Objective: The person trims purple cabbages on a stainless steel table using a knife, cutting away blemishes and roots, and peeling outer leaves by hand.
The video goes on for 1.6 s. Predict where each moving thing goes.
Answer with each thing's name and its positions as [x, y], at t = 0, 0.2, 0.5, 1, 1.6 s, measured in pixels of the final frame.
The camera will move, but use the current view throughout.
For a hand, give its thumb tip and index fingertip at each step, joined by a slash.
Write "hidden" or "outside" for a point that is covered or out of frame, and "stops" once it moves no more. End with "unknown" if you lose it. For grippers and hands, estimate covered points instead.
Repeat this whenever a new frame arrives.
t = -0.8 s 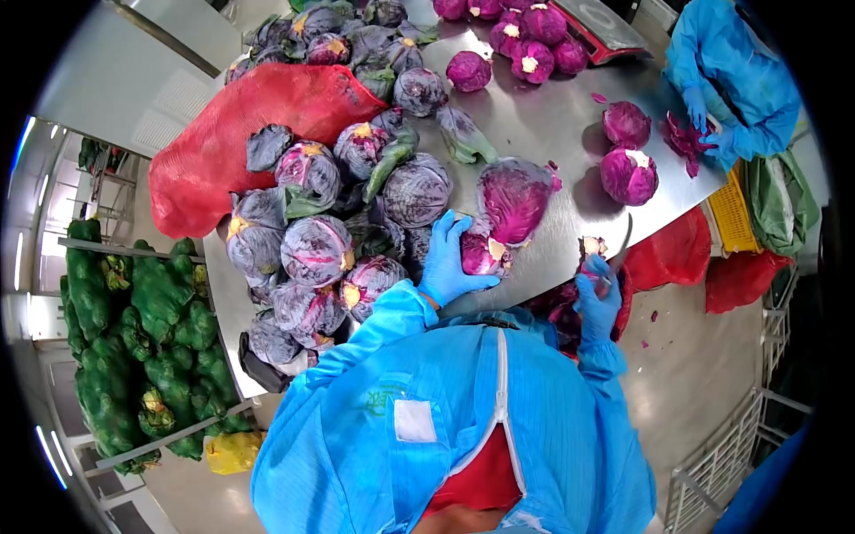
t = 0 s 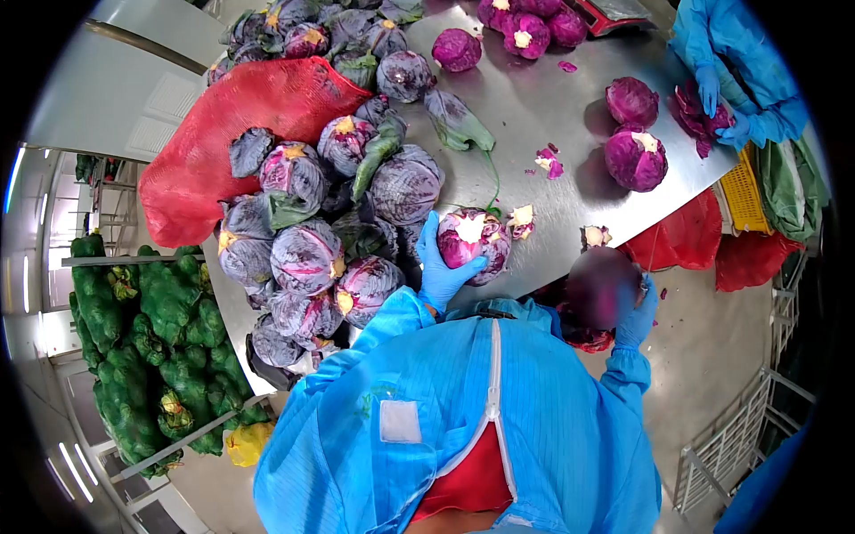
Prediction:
small knife: [647, 276] [566, 272] [491, 243] [502, 229] hidden
large purple cabbage leaf: [601, 280] [637, 284] [637, 284] hidden hidden
left hand: [483, 263]/[431, 218] [484, 270]/[439, 214] [485, 269]/[450, 206] [485, 268]/[447, 209] [474, 257]/[430, 219]
right hand: [624, 288]/[639, 275] [560, 279]/[563, 262] [506, 266]/[513, 227] [509, 251]/[511, 224] [586, 283]/[626, 260]

